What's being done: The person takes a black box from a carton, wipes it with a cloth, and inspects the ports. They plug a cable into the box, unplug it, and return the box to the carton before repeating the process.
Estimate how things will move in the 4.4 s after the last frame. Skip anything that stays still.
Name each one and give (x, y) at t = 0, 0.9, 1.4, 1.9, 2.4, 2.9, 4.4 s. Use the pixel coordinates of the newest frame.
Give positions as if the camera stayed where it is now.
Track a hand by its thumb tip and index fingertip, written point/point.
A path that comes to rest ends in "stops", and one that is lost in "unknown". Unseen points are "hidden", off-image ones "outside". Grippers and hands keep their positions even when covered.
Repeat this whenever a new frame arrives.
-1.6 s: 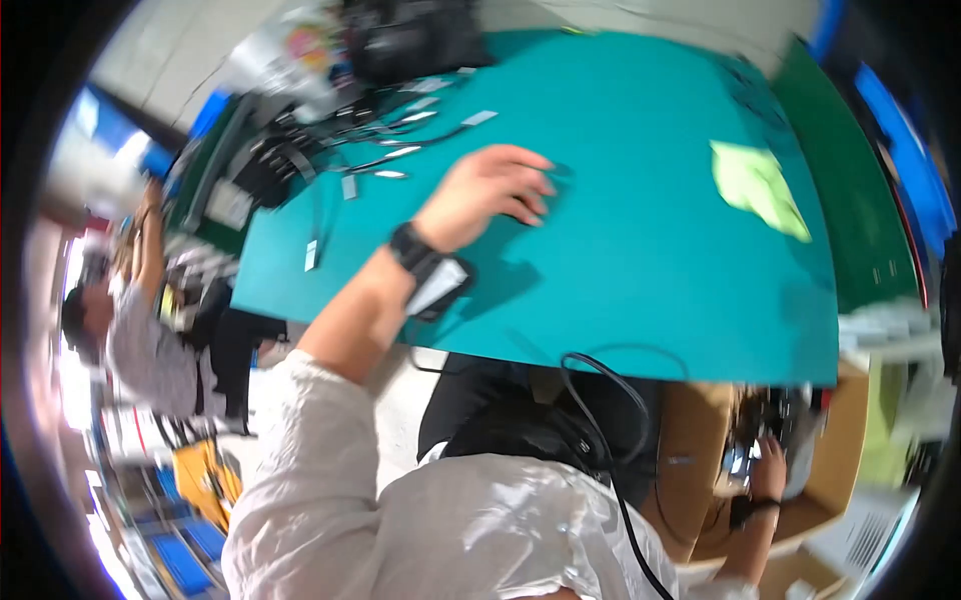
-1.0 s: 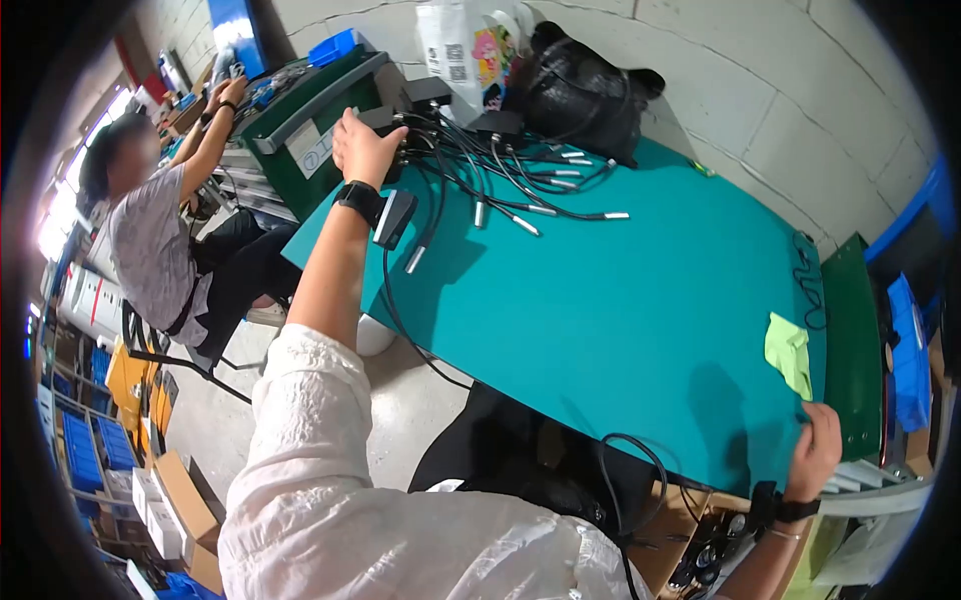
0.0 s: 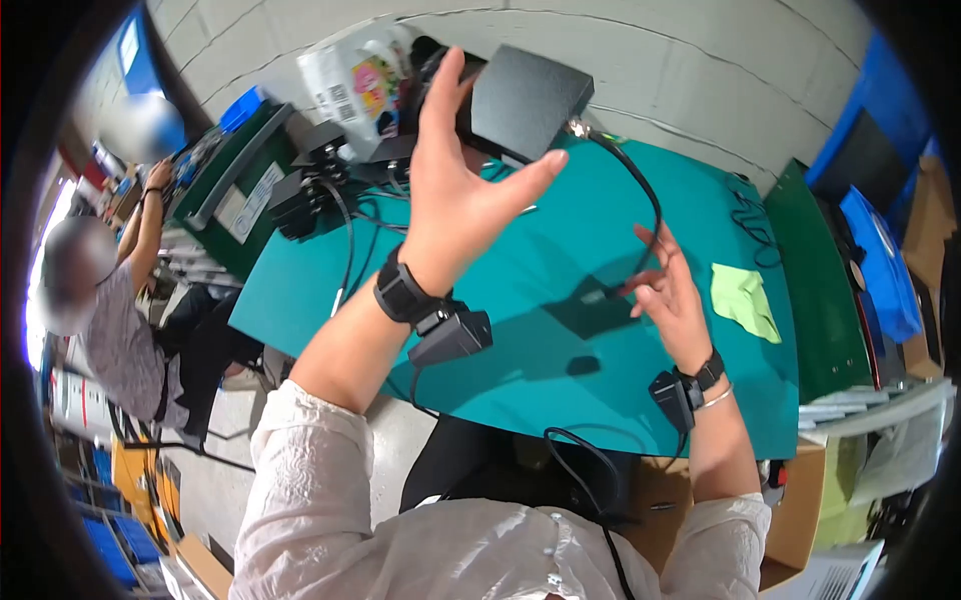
black box with cable: (530, 102) (552, 267) (559, 266) (546, 264) (587, 300) (614, 295) (557, 216)
light green cloth: (743, 298) (743, 298) (731, 279) (576, 257) (586, 264) (638, 258) (743, 305)
left hand: (557, 160)/(452, 54) (544, 219)/(572, 238) (516, 210)/(564, 234) (506, 210)/(582, 236) (569, 275)/(603, 257) (605, 319)/(611, 250) (529, 221)/(555, 212)
right hand: (641, 281)/(654, 228) (685, 256)/(683, 246) (720, 295)/(734, 292) (572, 328)/(569, 284) (608, 283)/(600, 251) (676, 250)/(664, 250) (699, 280)/(698, 254)

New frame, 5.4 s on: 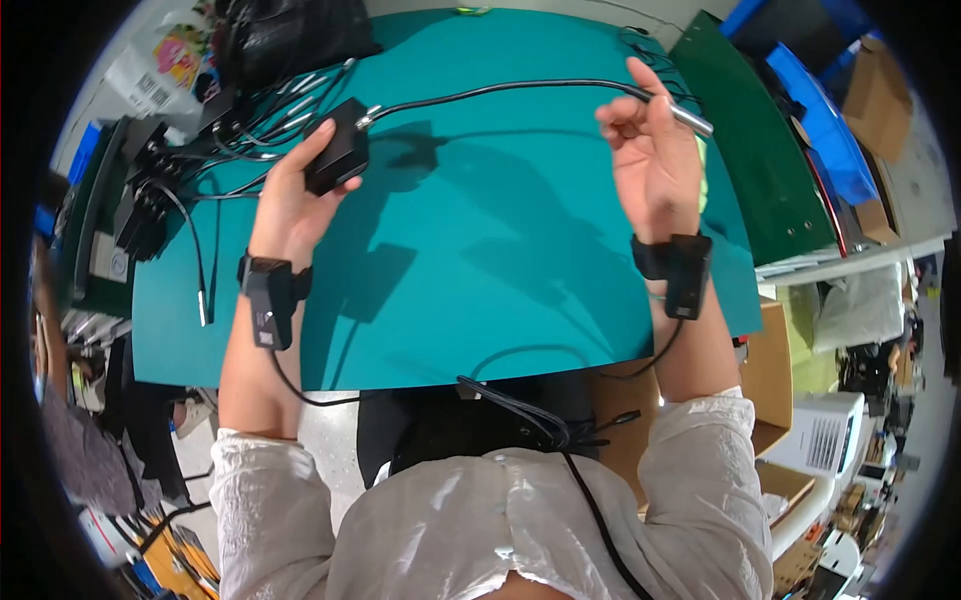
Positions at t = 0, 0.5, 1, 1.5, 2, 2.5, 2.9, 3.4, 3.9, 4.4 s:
black box with cable: (336, 147) (343, 148) (349, 153) (350, 155) (376, 134) (412, 154) (414, 152) (441, 172) (627, 148) (705, 426)
left hand: (324, 123)/(338, 125) (330, 124)/(338, 130) (342, 128)/(348, 132) (339, 130)/(351, 131) (379, 158)/(370, 98) (402, 188)/(415, 133) (407, 180)/(411, 123) (433, 167)/(443, 142) (449, 233)/(475, 181) (463, 223)/(483, 197)
right hand: (666, 101)/(629, 66) (644, 115)/(615, 114) (531, 209)/(560, 188) (533, 226)/(549, 207) (703, 93)/(659, 74) (691, 94)/(653, 87) (670, 101)/(639, 94) (478, 185)/(477, 122) (661, 145)/(666, 94) (712, 424)/(721, 406)

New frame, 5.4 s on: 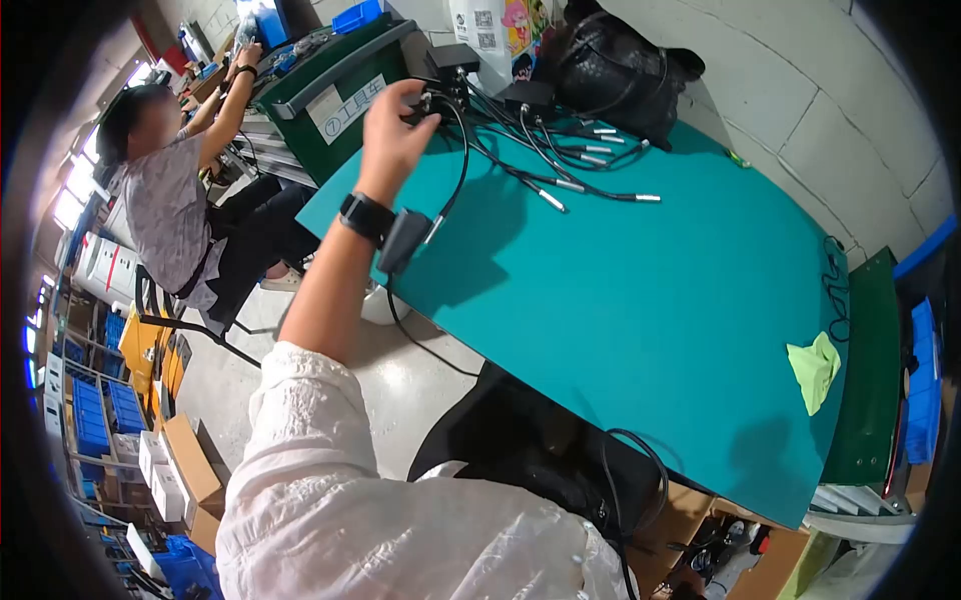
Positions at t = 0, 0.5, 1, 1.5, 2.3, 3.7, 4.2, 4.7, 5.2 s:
black box with cable: (411, 105) (403, 103) (607, 95) (711, 201) (705, 303) (660, 314) (671, 312) (681, 309) (672, 266)
light green cloth: (814, 369) (814, 369) (814, 369) (814, 369) (814, 369) (675, 281) (668, 297) (748, 282) (792, 330)
left hand: (439, 120)/(422, 88) (414, 121)/(397, 89) (621, 158)/(592, 19) (689, 146)/(707, 146) (716, 243)/(749, 268) (675, 246)/(704, 278) (669, 247)/(697, 275) (688, 249)/(720, 299) (657, 223)/(696, 258)
right hand: (740, 576)/(743, 567) (773, 570)/(774, 561) (797, 343)/(838, 287) (781, 241)/(781, 250) (765, 288)/(790, 244) (673, 320)/(679, 252) (661, 347)/(664, 261) (772, 269)/(757, 270) (809, 316)/(824, 311)

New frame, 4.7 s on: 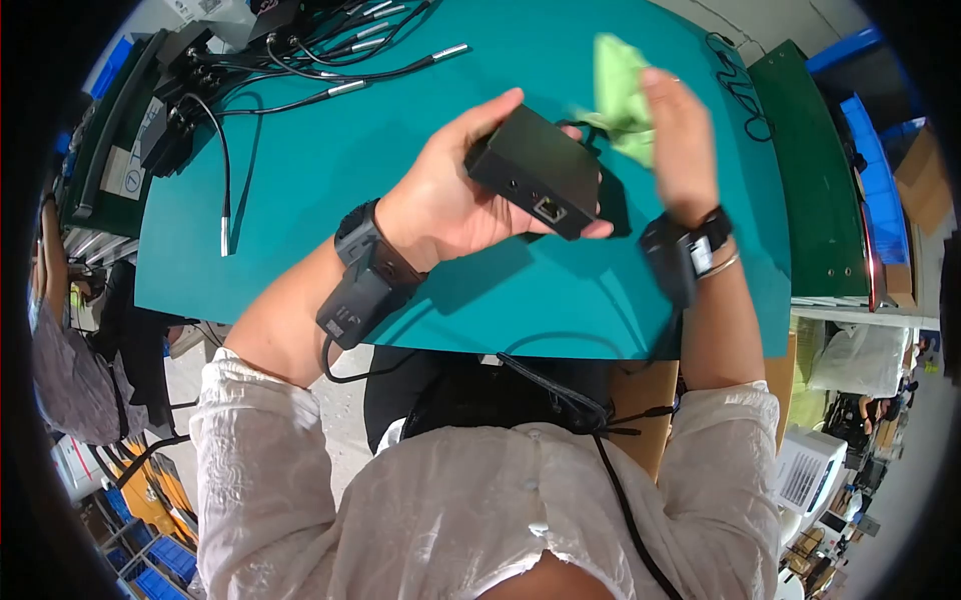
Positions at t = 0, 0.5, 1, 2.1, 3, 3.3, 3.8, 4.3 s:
black box with cable: (536, 171) (501, 120) (494, 113) (475, 56) (392, 34) (396, 37) (403, 45) (394, 43)
light green cloth: (622, 102) (713, 149) (758, 181) stops
left hand: (509, 91)/(586, 139) (455, 76)/(532, 96) (450, 70)/(528, 87) (453, 42)/(476, 50) (357, 28)/(366, 34) (358, 32)/(366, 38) (366, 34)/(377, 41) (361, 32)/(372, 35)
right hand: (652, 78)/(630, 84) (718, 122)/(736, 113) (588, 117)/(572, 127) (720, 73)/(699, 71) (678, 86)/(650, 89) (635, 124)/(631, 137) (584, 171)/(610, 163) (586, 168)/(608, 157)

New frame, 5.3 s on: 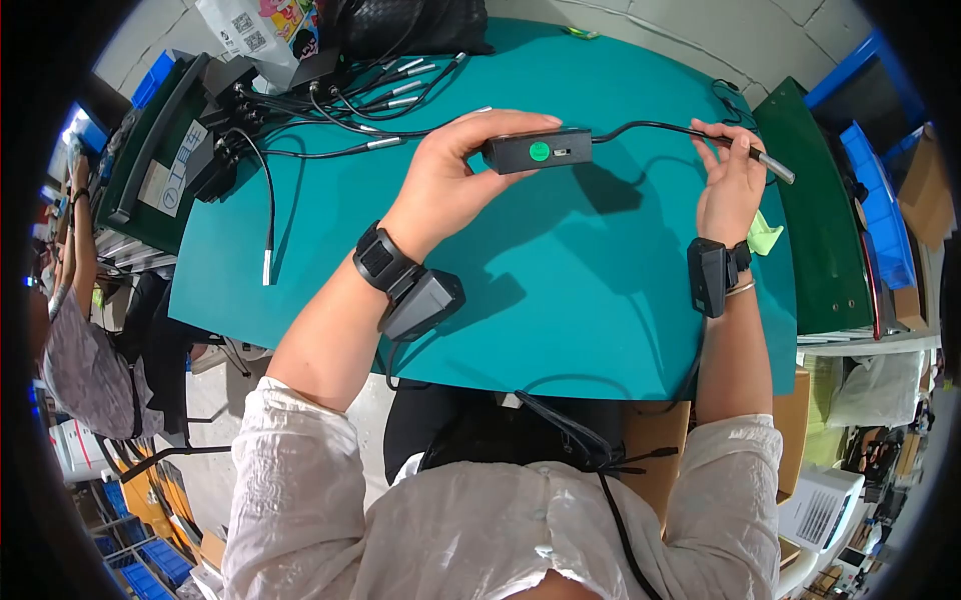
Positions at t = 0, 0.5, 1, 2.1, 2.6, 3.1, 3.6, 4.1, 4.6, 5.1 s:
black box with cable: (538, 150) (540, 156) (542, 148) (565, 176) (847, 331) hidden hidden hidden hidden hidden
black box with cable: (209, 162) (209, 162) (209, 162) (209, 162) (209, 162) (209, 162) (209, 162) (209, 155) (179, 144) (511, 42)
left hand: (522, 175)/(551, 128) (524, 176)/(555, 130) (538, 181)/(544, 129) (563, 169)/(567, 163) (539, 145)/(575, 153) (531, 144)/(552, 145) (257, 148)/(256, 134) (222, 172)/(192, 144) (206, 164)/(168, 121) (545, 111)/outside
right hand: (745, 134)/(726, 131) (747, 133)/(724, 133) (719, 132)/(705, 129) (625, 189)/(613, 165) (849, 374)/(862, 350) (700, 443)/(702, 439) (678, 425)/(680, 421) (681, 421)/(682, 412) (792, 439)/(792, 435) (698, 163)/(694, 94)

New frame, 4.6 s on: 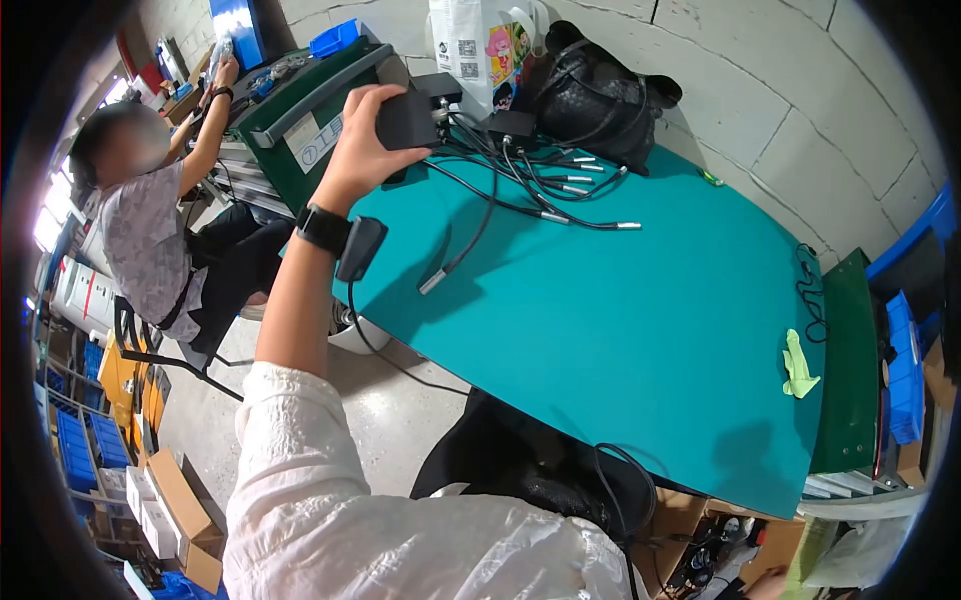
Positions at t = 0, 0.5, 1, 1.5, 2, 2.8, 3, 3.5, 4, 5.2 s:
black box with cable: (405, 122) (712, 210) (681, 282) (698, 289) (665, 291) (652, 312) (639, 311) (668, 331) (663, 276) (658, 272)
light green cloth: (797, 366) (797, 366) (797, 366) (797, 366) (786, 337) (697, 290) (698, 299) (706, 278) (797, 311) (773, 325)
left hand: (421, 154)/(405, 95) (714, 258)/(721, 166) (675, 232)/(708, 261) (677, 238)/(714, 274) (661, 231)/(708, 268) (669, 265)/(693, 286) (666, 253)/(692, 279) (682, 272)/(708, 301) (636, 221)/(689, 269) (637, 218)/(690, 269)
right hand: (778, 564)/(779, 562) (782, 313)/(790, 268) (761, 273)/(759, 245) (748, 292)/(756, 269) (792, 321)/(796, 321) (658, 334)/(696, 263) (638, 356)/(677, 272) (684, 317)/(701, 262) (835, 303)/(825, 291) (712, 307)/(714, 287)

